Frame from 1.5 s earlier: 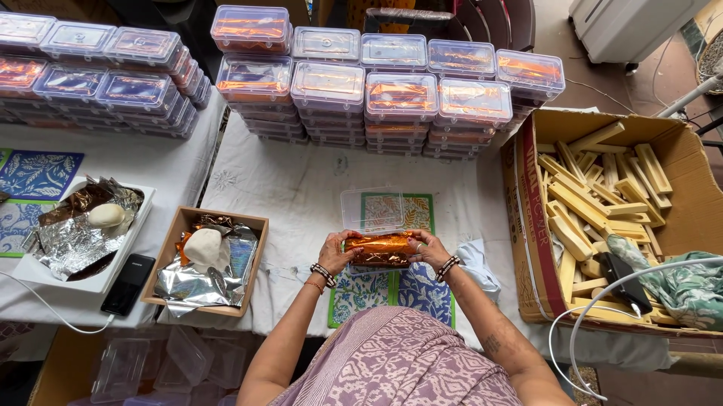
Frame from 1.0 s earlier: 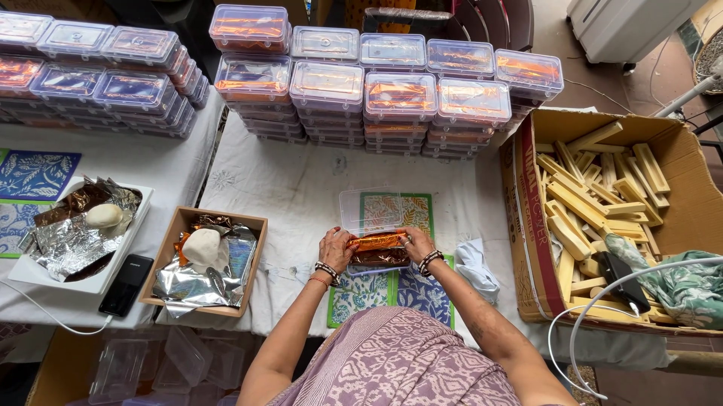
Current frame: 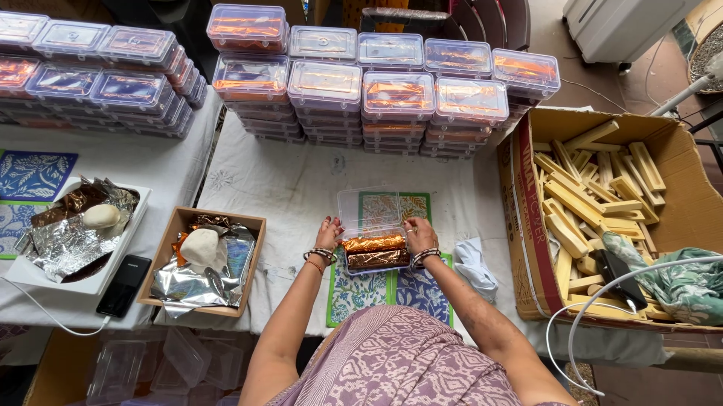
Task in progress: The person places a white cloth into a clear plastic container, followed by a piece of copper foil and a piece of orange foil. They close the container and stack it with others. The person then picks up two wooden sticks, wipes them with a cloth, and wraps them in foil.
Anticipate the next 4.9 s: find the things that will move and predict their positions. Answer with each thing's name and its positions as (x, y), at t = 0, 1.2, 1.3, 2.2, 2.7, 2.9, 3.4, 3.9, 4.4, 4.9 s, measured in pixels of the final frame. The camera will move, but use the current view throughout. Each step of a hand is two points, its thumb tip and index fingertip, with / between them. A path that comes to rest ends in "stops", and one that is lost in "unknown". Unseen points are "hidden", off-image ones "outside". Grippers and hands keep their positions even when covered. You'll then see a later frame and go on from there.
clear plastic container with hinged lid: (375, 248) (379, 250) (381, 248) (393, 198) (386, 235) (388, 243) (395, 203) (399, 191) (397, 193) (397, 204)
orange foil packet: (374, 242) (379, 241) (381, 239) (393, 187) (386, 228) (388, 235) (394, 190) (396, 177) (396, 180) (397, 189)
copper foil packet: (376, 259) (379, 258) (381, 256) (393, 208) (386, 242) (388, 250) (396, 209) (400, 198) (397, 201) (398, 208)
left hand: (336, 219)/(331, 213) (362, 256)/(346, 236) (365, 255)/(346, 234) (364, 211)/(361, 195) (354, 223)/(356, 224) (357, 232)/(357, 231) (369, 206)/(351, 189) (382, 215)/(353, 167) (388, 229)/(366, 176) (384, 241)/(355, 185)
right hand: (404, 223)/(408, 221) (403, 247)/(408, 239) (408, 245)/(408, 238) (431, 203)/(423, 194) (420, 224)/(412, 236) (421, 233)/(414, 244) (436, 203)/(427, 198) (434, 199)/(435, 180) (432, 202)/(434, 184) (432, 211)/(432, 196)

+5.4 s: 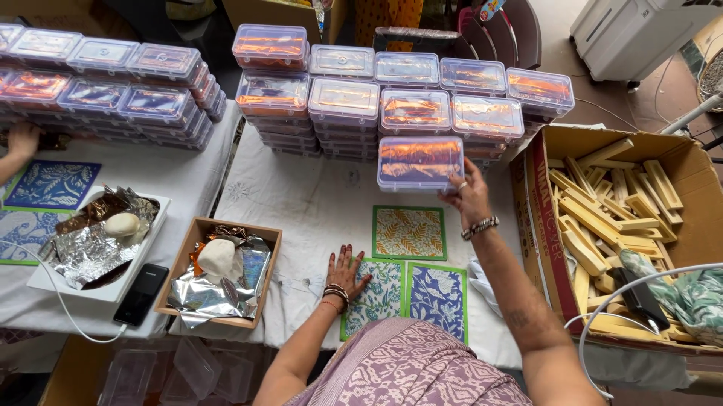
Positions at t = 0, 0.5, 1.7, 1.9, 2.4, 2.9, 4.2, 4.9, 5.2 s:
clear plastic container with hinged lid: (420, 164) (397, 73) (345, 48) stops
orange foil packet: (420, 151) (396, 61) (344, 32) (345, 34) hidden hidden hidden hidden hidden
copper foil packet: (420, 171) (395, 77) (344, 47) (345, 48) hidden hidden hidden hidden hidden
grooved pale wooden stick: hidden hidden hidden hidden hidden hidden (596, 192) (409, 243) (394, 255)
grooved pale wooden stick: hidden hidden hidden hidden hidden hidden (594, 187) (417, 240) (406, 300)
left hand: (371, 276)/(362, 250) (370, 271)/(363, 252) (371, 271)/(364, 251) (372, 272)/(365, 252) (368, 272)/(361, 251) (398, 291)/(397, 273) (406, 298)/(407, 275) (379, 271)/(370, 241) (385, 277)/(383, 246)
right hand: (454, 176)/(461, 159) (419, 79)/(434, 69) (373, 73)/(381, 61) (384, 169)/(380, 160) (477, 279)/(481, 263) (619, 222)/(618, 217) (586, 211)/(612, 200) (425, 256)/(438, 229) (463, 277)/(476, 255)

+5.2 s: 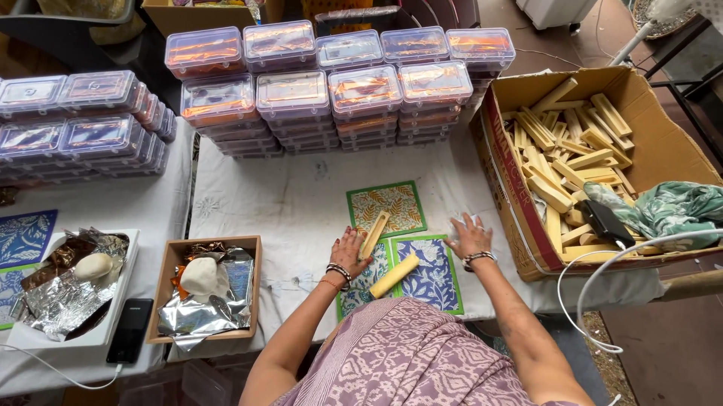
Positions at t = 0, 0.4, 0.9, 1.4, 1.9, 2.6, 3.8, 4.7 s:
grooved pale wooden stick: (394, 275) (397, 275) (389, 227) (403, 236) (402, 240) (376, 236) (379, 238) (388, 263)
small white cloth: (465, 231) (466, 232) (400, 216) (431, 210) (412, 208) (390, 230) (436, 219) (420, 211)
left hand: (371, 257)/(363, 228) (389, 288)/(383, 274) (391, 242)/(382, 232) (401, 253)/(397, 260) (400, 242)/(403, 236) (384, 237)/(371, 201) (376, 251)/(362, 256) (368, 239)/(373, 242)
right hand: (444, 241)/(453, 218) (464, 256)/(461, 236) (401, 230)/(408, 217) (441, 194)/(436, 195) (422, 195)/(401, 199) (387, 240)/(389, 219) (435, 215)/(446, 220) (418, 221)/(423, 207)

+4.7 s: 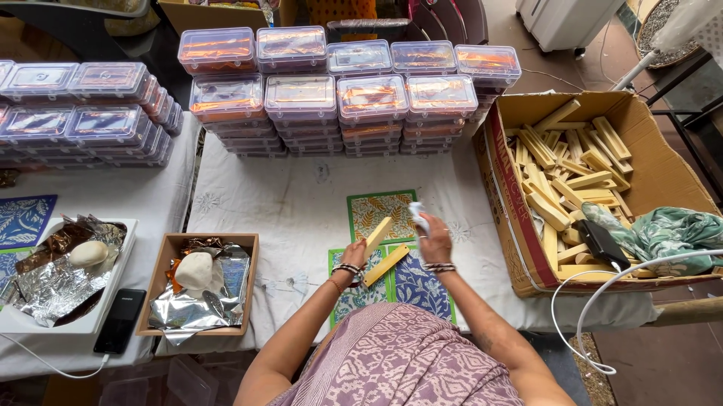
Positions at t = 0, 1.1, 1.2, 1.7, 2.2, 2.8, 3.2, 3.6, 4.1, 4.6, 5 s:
grooved pale wooden stick: (375, 238) (387, 221) (378, 235) (370, 233) (392, 252) (361, 238) stops
grooved pale wooden stick: (385, 266) (385, 266) (385, 266) (385, 266) (385, 266) (385, 266) (386, 249) (395, 257) (401, 233) (381, 269) (388, 241)
small white cloth: (419, 217) (402, 234) (397, 243) (420, 226) (406, 230) (428, 241) (430, 234) (400, 235) (397, 243) (392, 265) (417, 222)
left hand: (365, 242)/(370, 245) (386, 251)/(362, 214) (378, 243)/(365, 200) (366, 252)/(358, 236) (390, 272)/(384, 259) (382, 265)/(370, 245) (376, 255)/(372, 262) (391, 246)/(385, 262) (397, 263)/(397, 246) (382, 273)/(384, 249) (385, 257)/(377, 255)
right hand: (416, 226)/(422, 213) (389, 237)/(393, 220) (388, 251)/(392, 228) (410, 245)/(415, 234) (409, 225)/(411, 231) (424, 252)/(429, 234) (432, 240)/(432, 228) (408, 231)/(408, 233) (395, 237)/(398, 227) (384, 278)/(385, 254) (407, 229)/(417, 217)

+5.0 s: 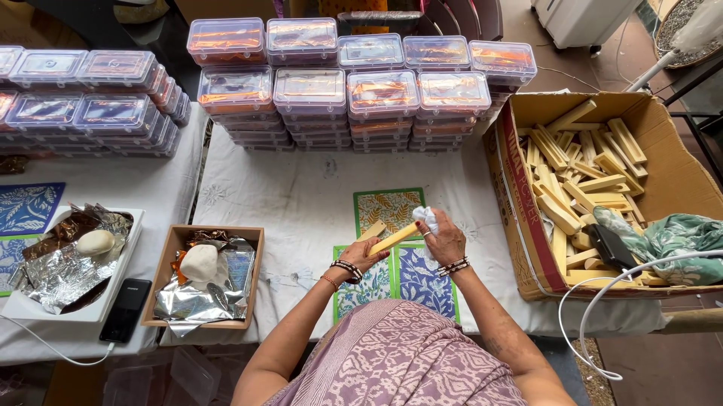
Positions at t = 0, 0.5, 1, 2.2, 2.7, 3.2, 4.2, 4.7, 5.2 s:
grooved pale wooden stick: (367, 236) (367, 236) (367, 238) (384, 247) (377, 239) (409, 206) (459, 191) (407, 279) (406, 264)
grooved pale wooden stick: (394, 238) (396, 259) (380, 261) (388, 251) (382, 243) (415, 211) (426, 228) (411, 282) (408, 266)
small white cloth: (425, 219) (406, 227) (441, 243) (462, 236) (464, 252) stops
left hand: (390, 254)/(382, 251) (398, 249)/(396, 264) (365, 253)/(361, 240) (375, 259)/(366, 257) (379, 261)/(363, 260) (410, 234)/(397, 230) (418, 243)/(414, 226) (400, 268)/(394, 249) (402, 267)/(394, 255)
right hand: (413, 226)/(424, 215) (410, 227)/(410, 223) (432, 255)/(436, 239) (455, 253)/(457, 239) (446, 239)/(457, 228) (413, 226)/(406, 215) (470, 205)/(459, 189) (417, 287)/(410, 277) (415, 274)/(411, 256)

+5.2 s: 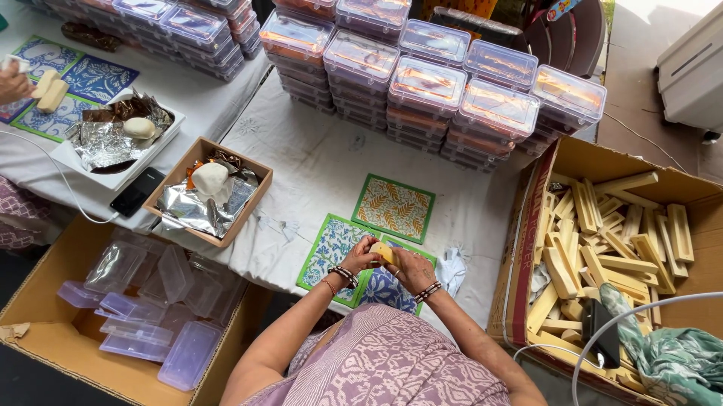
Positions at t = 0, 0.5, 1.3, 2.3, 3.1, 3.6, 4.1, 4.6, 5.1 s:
grooved pale wooden stick: (381, 253) (377, 268) (381, 257) (387, 243) (390, 240) (387, 238) (389, 239) (389, 237) hidden
grooved pale wooden stick: (386, 257) (377, 274) (381, 262) (384, 247) (387, 244) (385, 242) (387, 244) (386, 241) hidden
silver foil piece: hidden hidden (199, 207) (199, 207) (204, 203) (214, 176) (214, 129) (272, 165) (346, 217)
left hand: (380, 256)/(380, 243) (366, 276)/(372, 256) (363, 264)/(369, 241) (241, 244)/(245, 239) (219, 208)/(218, 211) (241, 181)/(241, 174) (218, 149)/(209, 131) (254, 159)/(254, 148) (345, 202)/(347, 192)
right hand: (386, 265)/(390, 248) (385, 280)/(388, 258) (401, 271)/(395, 248) (398, 262)/(402, 242) (397, 259)/(404, 241) (395, 257)/(404, 239) (396, 258)/(406, 240) (393, 257)/(407, 239) (357, 223)/(364, 206)

